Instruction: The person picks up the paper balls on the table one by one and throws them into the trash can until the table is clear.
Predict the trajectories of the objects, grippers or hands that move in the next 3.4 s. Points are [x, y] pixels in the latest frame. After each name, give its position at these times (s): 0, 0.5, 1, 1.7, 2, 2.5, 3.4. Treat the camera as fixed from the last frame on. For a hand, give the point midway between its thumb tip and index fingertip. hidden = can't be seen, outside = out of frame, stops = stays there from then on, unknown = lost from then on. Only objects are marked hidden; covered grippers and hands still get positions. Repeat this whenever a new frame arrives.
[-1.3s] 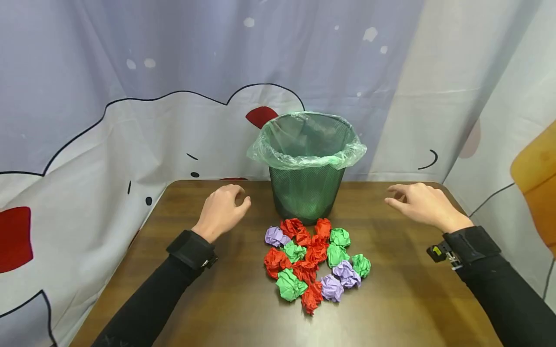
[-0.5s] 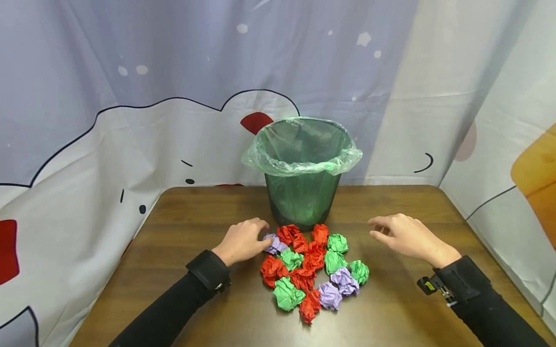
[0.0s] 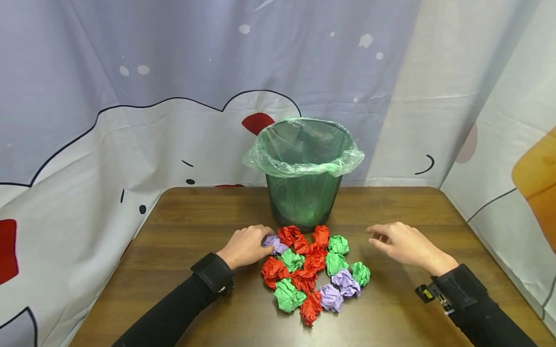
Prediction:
purple crumpled paper ball: [275, 245] [273, 239] [270, 234] [269, 194] [270, 169] [275, 130] hidden
left hand: [271, 239] [268, 236] [266, 229] [263, 190] [262, 164] [268, 129] [279, 121]
right hand: [363, 236] [366, 242] [366, 245] [367, 246] [366, 246] [368, 247] [371, 249]

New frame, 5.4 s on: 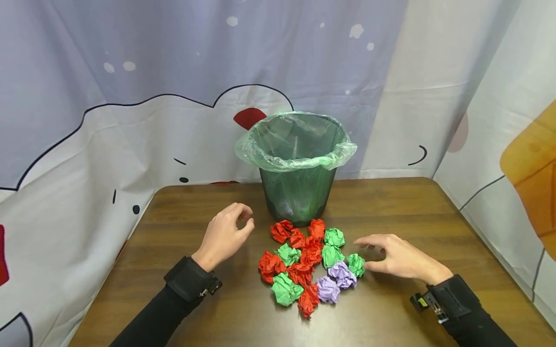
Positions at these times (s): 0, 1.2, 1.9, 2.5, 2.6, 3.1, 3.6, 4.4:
green crumpled paper ball: [355, 264] [356, 263] [361, 261] [371, 247] [372, 244] [377, 221] [388, 176] [347, 113]
left hand: [249, 217] [252, 221] [249, 222] [249, 225] [248, 225] [247, 226] stops
right hand: [354, 252] [351, 259] [354, 257] [366, 245] [366, 242] [372, 221] [381, 176] [342, 115]

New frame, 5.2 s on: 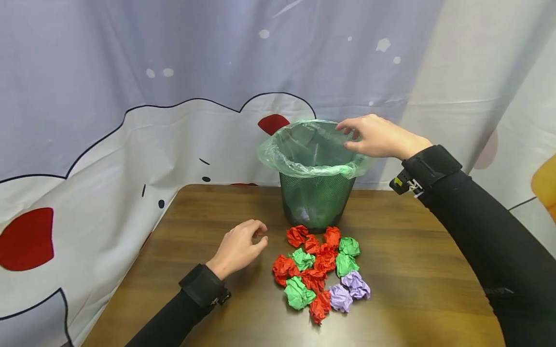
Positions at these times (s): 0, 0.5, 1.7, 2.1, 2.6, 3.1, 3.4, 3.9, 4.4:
red crumpled paper ball: [285, 270] [285, 270] [285, 270] [286, 267] [286, 266] [285, 241] [285, 208] [287, 156] [297, 133]
left hand: [264, 234] [272, 238] [287, 257] [288, 260] [285, 260] [283, 233] [282, 203] [283, 152] [294, 130]
right hand: [337, 138] [372, 156] [381, 237] [376, 247] [374, 252] [374, 254] [373, 254] [376, 255] [379, 255]

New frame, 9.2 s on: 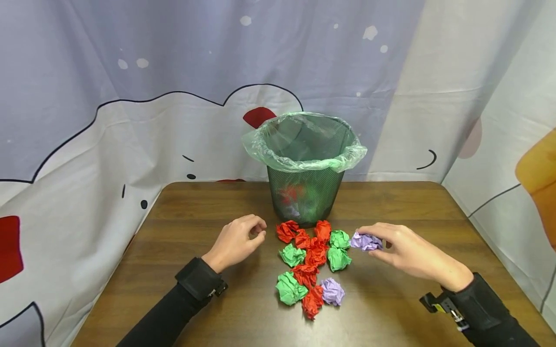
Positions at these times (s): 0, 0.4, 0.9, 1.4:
purple crumpled paper ball: [366, 241] [376, 201] [373, 161] [361, 124]
right hand: [358, 241] [370, 204] [367, 164] [354, 127]

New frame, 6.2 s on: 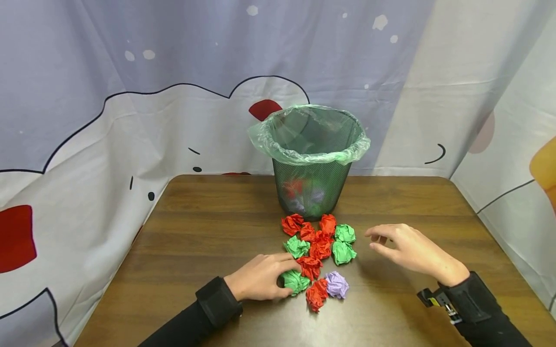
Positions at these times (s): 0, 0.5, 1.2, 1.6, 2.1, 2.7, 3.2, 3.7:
green crumpled paper ball: [295, 281] [293, 281] [292, 274] [291, 267] [289, 247] [293, 201] [295, 138] [297, 114]
red crumpled paper ball: [309, 267] [306, 265] [307, 264] [307, 267] [298, 268] stops
left hand: [295, 279] [294, 279] [293, 274] [291, 267] [290, 248] [292, 203] [294, 141] [294, 113]

